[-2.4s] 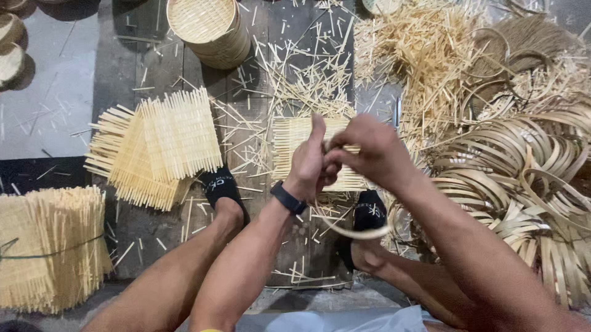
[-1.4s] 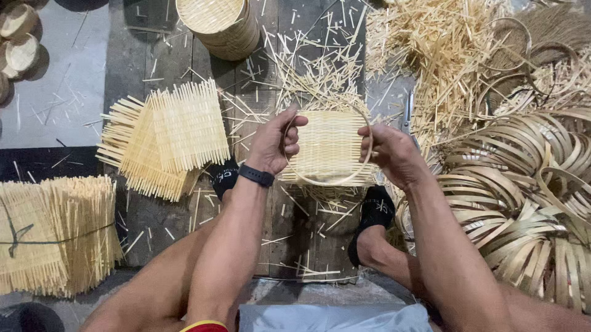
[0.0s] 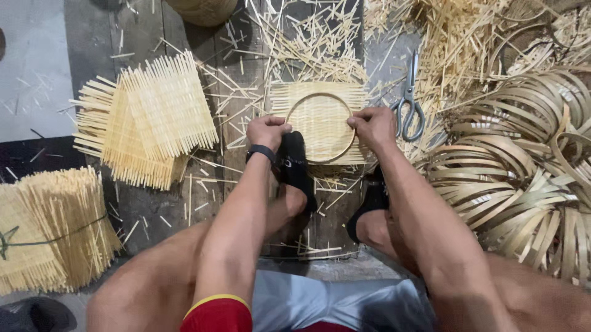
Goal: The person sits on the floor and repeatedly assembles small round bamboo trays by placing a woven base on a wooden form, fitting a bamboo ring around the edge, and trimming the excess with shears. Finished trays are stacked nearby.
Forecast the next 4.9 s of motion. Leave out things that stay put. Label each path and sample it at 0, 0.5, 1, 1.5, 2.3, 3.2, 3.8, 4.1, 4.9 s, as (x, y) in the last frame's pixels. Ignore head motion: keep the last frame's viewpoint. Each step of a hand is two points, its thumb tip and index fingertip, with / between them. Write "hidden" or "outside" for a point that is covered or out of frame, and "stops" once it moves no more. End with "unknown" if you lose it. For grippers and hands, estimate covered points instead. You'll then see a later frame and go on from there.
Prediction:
thin bamboo ring: (320, 127) (318, 129) (327, 119) (320, 122) hidden (301, 125) (314, 135) (309, 135) (325, 126)
woven bamboo mat: (319, 123) (319, 123) (325, 98) (317, 97) (350, 109) (308, 105) (321, 118) (317, 116) (347, 108)
round wooden form with block handle: hidden hidden hidden hidden (326, 119) (301, 121) (317, 130) (312, 129) (328, 123)
large metal shears: (409, 101) (409, 101) (409, 101) (409, 101) (409, 101) (391, 120) (366, 136) (360, 134) (370, 122)
left hand: (289, 129)/(283, 123) (288, 130)/(283, 126) (315, 90)/(315, 87) (309, 89)/(308, 92) (326, 123)/(328, 111) (312, 135)/(286, 107) (321, 151)/(309, 111) (326, 144)/(305, 109) (339, 146)/(340, 116)
right hand: (350, 122)/(355, 117) (345, 121)/(350, 115) (309, 150)/(309, 119) (324, 89)/(321, 88) (440, 131)/(446, 131) (384, 138)/(387, 138) (360, 157)/(369, 160) (361, 150)/(380, 138) (379, 138)/(392, 129)

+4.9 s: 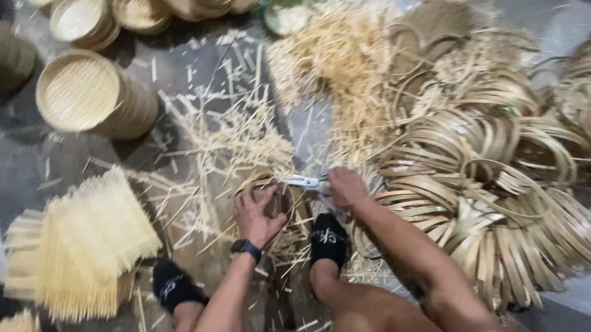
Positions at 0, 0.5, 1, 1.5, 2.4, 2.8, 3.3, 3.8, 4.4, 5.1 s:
round wooden form with block handle: (265, 201) (268, 199) (265, 202) (260, 207) (256, 210) (255, 209) (257, 210) (267, 214) (270, 215) (271, 210)
large metal shears: (309, 184) (305, 182) (298, 185) (307, 189) (307, 186) (307, 185) (307, 188) (335, 163) stops
left hand: (282, 220)/(276, 191) (288, 211)/(264, 178) (282, 224)/(272, 188) (266, 228)/(258, 191) (270, 221)/(235, 193) (271, 224)/(252, 192) (260, 229)/(250, 189) (249, 191)/(246, 188) (241, 194)/(233, 191) (247, 221)/(244, 223)
right hand: (324, 196)/(334, 184) (316, 191)/(328, 175) (318, 201)/(325, 183) (326, 193)/(328, 186) (320, 188)/(324, 181) (317, 193)/(324, 183) (323, 195)/(328, 192) (296, 202)/(300, 189) (296, 198)/(296, 203) (292, 217)/(296, 221)

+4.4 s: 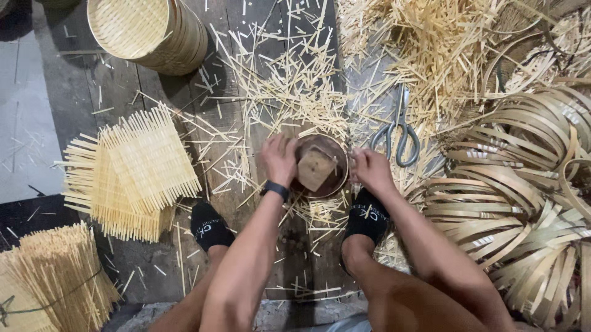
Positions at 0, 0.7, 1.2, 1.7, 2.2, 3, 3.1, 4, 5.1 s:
thin bamboo ring: (319, 166) (320, 162) (322, 158) (300, 158) (271, 153) outside outside outside outside
woven bamboo mat: hidden hidden (319, 157) (300, 158) (271, 153) outside outside outside outside
round wooden form with block handle: (319, 167) (320, 161) (336, 160) (343, 170) (366, 170) (373, 178) (374, 178) (361, 175) (297, 144)
woven bamboo mat: (151, 159) (151, 159) (151, 159) (151, 159) (151, 159) (151, 159) (151, 159) (151, 159) (138, 130)
left hand: (293, 139)/(285, 134) (293, 168)/(289, 169) (312, 171)/(306, 153) (270, 136)/(279, 146) (302, 177)/(303, 162) (131, 49)/(143, 37) (133, 51)/(144, 38) (126, 57)/(129, 30) (179, 155)/(157, 132)
right hand: (352, 154)/(349, 160) (341, 173)/(345, 179) (325, 181)/(351, 148) (352, 170)/(353, 150) (382, 170)/(377, 156) (388, 177)/(388, 164) (387, 177)/(387, 165) (376, 174)/(374, 158) (346, 142)/(339, 148)

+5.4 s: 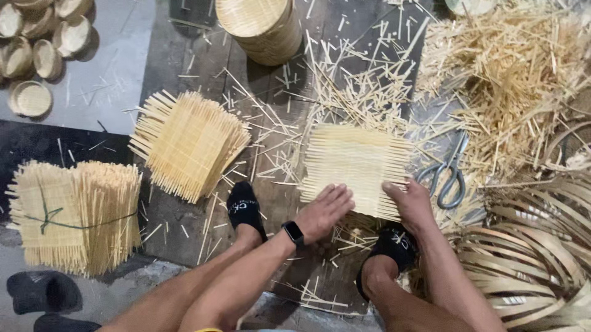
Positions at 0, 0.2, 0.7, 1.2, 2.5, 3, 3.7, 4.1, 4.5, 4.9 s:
woven bamboo mat: (356, 172) (355, 169) (356, 172) (385, 169) stops
thin bamboo ring: hidden hidden hidden outside (419, 318) (413, 283) (387, 174) (401, 208) (398, 187) (393, 182)
left hand: (335, 207)/(360, 198) (327, 182)/(322, 155) (318, 172)/(314, 167) (312, 152)/(294, 136) (404, 183)/(400, 242) (364, 170)/(370, 227) (319, 133)/(335, 154) (372, 144)/(367, 155) (355, 135)/(346, 159) (343, 138)/(341, 163)
right hand: (387, 181)/(387, 176) (381, 183)/(382, 176) (382, 187)/(387, 182) outside (399, 268)/(410, 259) (376, 229)/(396, 226) (508, 184)/(459, 175) (479, 176)/(469, 208) (491, 161)/(459, 187) (486, 152)/(456, 179)

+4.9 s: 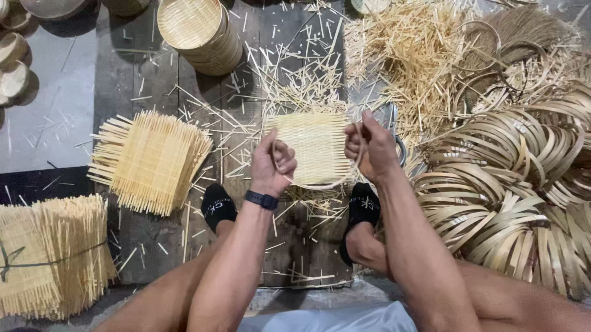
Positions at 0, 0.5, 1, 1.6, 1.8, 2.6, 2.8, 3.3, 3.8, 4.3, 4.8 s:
large metal shears: (394, 136) (394, 136) (394, 136) (394, 136) (394, 136) (394, 136) (394, 136) (394, 136) (394, 136) (394, 136) (377, 152)
woven bamboo mat: (312, 148) (312, 148) (312, 148) (312, 148) (312, 148) (302, 141) (301, 144) (299, 150) (301, 159) (320, 170) (300, 160)
thin bamboo ring: (317, 150) (305, 157) (300, 155) (302, 159) (301, 158) (305, 156) (304, 159) (301, 160) (302, 167) (300, 167) (298, 167)
left hand: (273, 128)/(276, 147) (274, 152)/(271, 148) (273, 157)/(268, 153) (273, 163)/(267, 157) (273, 161)/(268, 157) (299, 127)/(300, 126) (298, 128)/(299, 126) (299, 129)/(300, 133) (299, 130)/(297, 132) (298, 180)/(304, 178) (317, 177)/(292, 149)
right hand: (366, 111)/(355, 134) (331, 152)/(335, 148) (328, 151)/(331, 146) (326, 150)/(331, 148) (327, 151)/(332, 148) (293, 188)/(291, 153) (292, 185)/(290, 155) (303, 149)/(312, 132) (313, 131)/(314, 145) (399, 168)/(408, 170) (370, 175)/(381, 176)

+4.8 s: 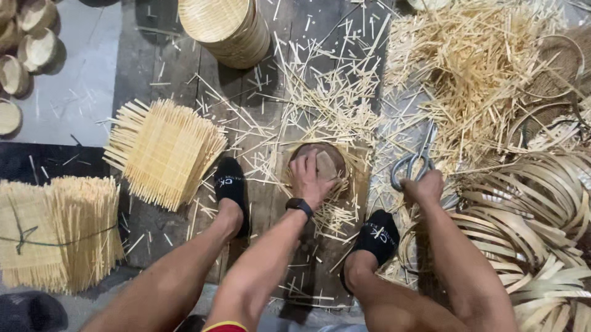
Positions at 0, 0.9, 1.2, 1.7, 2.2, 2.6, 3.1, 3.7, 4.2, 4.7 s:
round wooden form with block handle: (320, 164) (330, 169) (331, 169) (334, 174) (331, 181) (331, 176) (328, 174) (329, 172) (333, 175) (330, 179)
large metal shears: (420, 157) (382, 190) (376, 183) (370, 172) stops
woven bamboo mat: (319, 168) (329, 172) (330, 171) (332, 175) (330, 180) (330, 177) (327, 175) (329, 172) hidden hidden
thin bamboo ring: (319, 168) (329, 172) (330, 171) (332, 175) (330, 180) (330, 177) (327, 175) (329, 172) (332, 174) (329, 177)
left hand: (340, 181)/(316, 147) (336, 188)/(321, 149) (340, 191)/(320, 151) (337, 197)/(331, 153) (334, 202)/(339, 157) (335, 190)/(331, 155) (337, 196)/(325, 157) (333, 198)/(328, 151) (340, 191)/(330, 153) (329, 195)/(342, 161)
right hand: (405, 182)/(418, 185) (363, 203)/(372, 200) (376, 202)/(400, 194) (385, 190)/(401, 181) (388, 191)/(399, 186) (385, 185)/(397, 178) (394, 187)/(400, 176) (386, 191)/(406, 182) (380, 189)/(399, 172) (391, 187)/(401, 177)

